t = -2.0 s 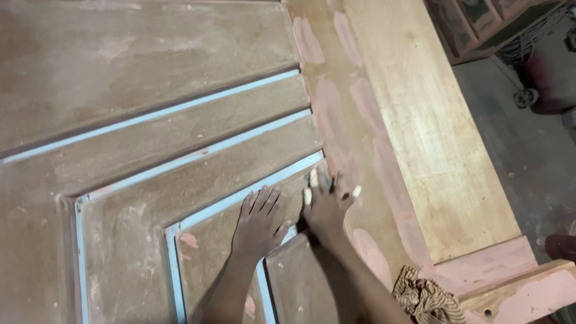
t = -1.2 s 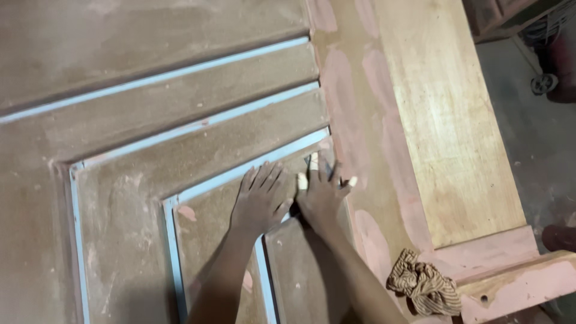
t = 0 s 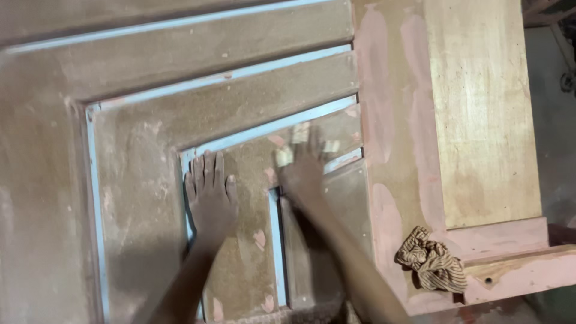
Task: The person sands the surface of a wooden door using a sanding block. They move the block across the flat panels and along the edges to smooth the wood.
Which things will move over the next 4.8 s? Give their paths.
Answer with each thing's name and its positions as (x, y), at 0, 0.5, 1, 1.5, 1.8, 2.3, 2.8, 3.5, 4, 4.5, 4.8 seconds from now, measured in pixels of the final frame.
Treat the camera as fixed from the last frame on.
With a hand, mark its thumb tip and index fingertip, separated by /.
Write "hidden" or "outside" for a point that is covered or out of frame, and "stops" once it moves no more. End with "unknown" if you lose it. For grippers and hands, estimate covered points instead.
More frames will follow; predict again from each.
small gray sanding block: (301, 147) (276, 177) (310, 152) (301, 144) (263, 152) (294, 144) (226, 204) (195, 185) (218, 249) (235, 276) (224, 299)
left hand: (230, 180)/(218, 154) (230, 180)/(219, 157) (227, 187)/(213, 162) (205, 183)/(197, 166) (194, 199)/(188, 176) (171, 244)/(155, 217) (184, 231)/(172, 206) (183, 228)/(173, 202) (180, 227)/(171, 202) (183, 227)/(174, 202) (187, 228)/(178, 203)
right hand: (277, 153)/(299, 126) (259, 195)/(270, 165) (290, 171)/(303, 142) (271, 167)/(286, 129) (252, 174)/(253, 146) (266, 160)/(280, 139) (223, 230)/(216, 201) (187, 210)/(190, 179) (203, 266)/(197, 232) (224, 301)/(217, 267) outside/(205, 289)

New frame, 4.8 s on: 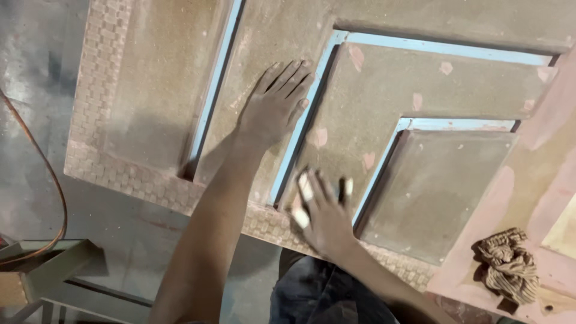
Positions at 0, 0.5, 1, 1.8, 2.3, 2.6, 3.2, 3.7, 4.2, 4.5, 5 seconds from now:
small gray sanding block: (313, 187) (306, 200) (303, 171) (284, 210) (321, 216) (353, 153) (348, 192) (366, 136) (318, 160) (311, 160) (303, 142)
left hand: (308, 103)/(314, 72) (305, 102)/(312, 72) (304, 103)/(311, 74) (301, 102)/(306, 76) (301, 98)/(301, 83) (297, 96)/(296, 82) (304, 98)/(308, 75) (305, 100)/(315, 71) (303, 138)/(303, 118) (334, 185)/(314, 156) (333, 170)/(314, 130)
right hand: (292, 204)/(300, 169) (284, 224)/(284, 183) (284, 207)/(288, 175) (279, 245)/(274, 214) (302, 243)/(304, 209) (330, 184)/(350, 153) (316, 216)/(345, 183) (342, 157)/(361, 123) (310, 188)/(314, 156) (362, 160)/(364, 136) (395, 125)/(413, 102)

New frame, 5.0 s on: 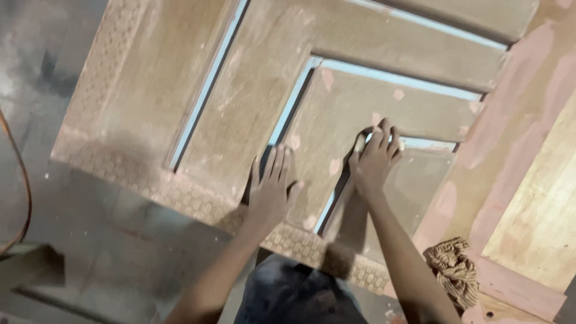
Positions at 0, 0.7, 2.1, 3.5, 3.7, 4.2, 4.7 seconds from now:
small gray sanding block: (277, 157) (299, 110) (282, 151) (279, 165) (291, 138) (278, 168) (289, 141)
left hand: (302, 183)/(287, 148) (317, 140)/(310, 105) (306, 183)/(291, 149) (296, 184)/(293, 155) (304, 165)/(299, 137) (294, 185)/(294, 156) (308, 159)/(303, 129)

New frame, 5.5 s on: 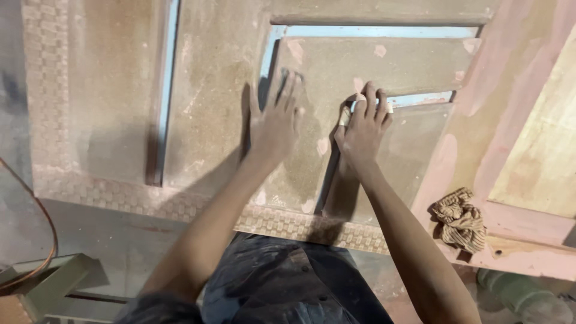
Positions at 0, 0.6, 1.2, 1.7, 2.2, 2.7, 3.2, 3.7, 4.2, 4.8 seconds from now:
small gray sanding block: (287, 83) (298, 59) (291, 44) (292, 84) (290, 49) (291, 76) (284, 86) (276, 59) (272, 49) (271, 63)
left hand: (301, 102)/(295, 68) (316, 93)/(306, 56) (313, 75)/(300, 39) (301, 105)/(302, 68) (307, 83)/(301, 47) (307, 106)/(303, 72) (255, 30)/outside (258, 21)/outside (258, 24)/outside (254, 17)/outside
right hand: (343, 119)/(356, 98) (346, 118)/(358, 102) (346, 118)/(357, 100) (347, 115)/(358, 103) (346, 119)/(359, 102) (346, 118)/(359, 97) (292, 100)/(294, 72) (287, 79)/(290, 51) (277, 70)/(287, 41) (277, 73)/(283, 44)

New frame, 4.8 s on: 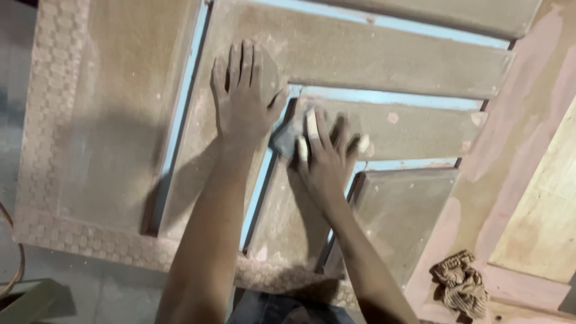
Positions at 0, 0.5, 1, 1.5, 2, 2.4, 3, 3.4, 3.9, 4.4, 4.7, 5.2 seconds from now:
small gray sanding block: (295, 133) (297, 142) (301, 132) (298, 139) (301, 141) (301, 146) (304, 126) (297, 143) (300, 135) (295, 126) (293, 124) (309, 145)
right hand: (301, 143)/(309, 117) (304, 155)/(314, 127) (310, 147)/(312, 116) (311, 146)/(317, 121) (312, 149)/(319, 121) (303, 159)/(309, 128) (298, 141)/(312, 111) (300, 152)/(308, 122) (301, 149)/(314, 120) (294, 145)/(309, 116) (296, 144)/(310, 115) (301, 148)/(315, 120)

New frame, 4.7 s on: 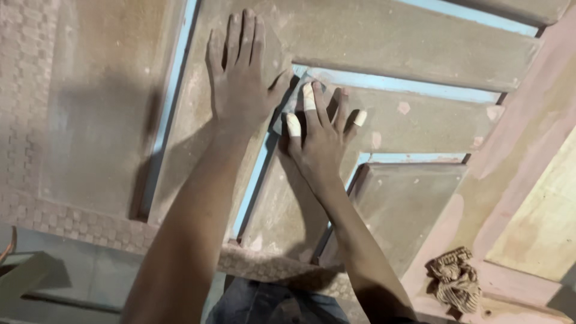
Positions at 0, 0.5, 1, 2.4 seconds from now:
small gray sanding block: (297, 108) (313, 131) (299, 114) (239, 241)
left hand: (290, 70)/(256, 19) (289, 69)/(255, 16) (288, 74)/(255, 21) (263, 131)/(243, 99)
right hand: (299, 130)/(316, 100) (305, 134)/(322, 104) (300, 141)/(310, 118) (242, 258)/(248, 228)

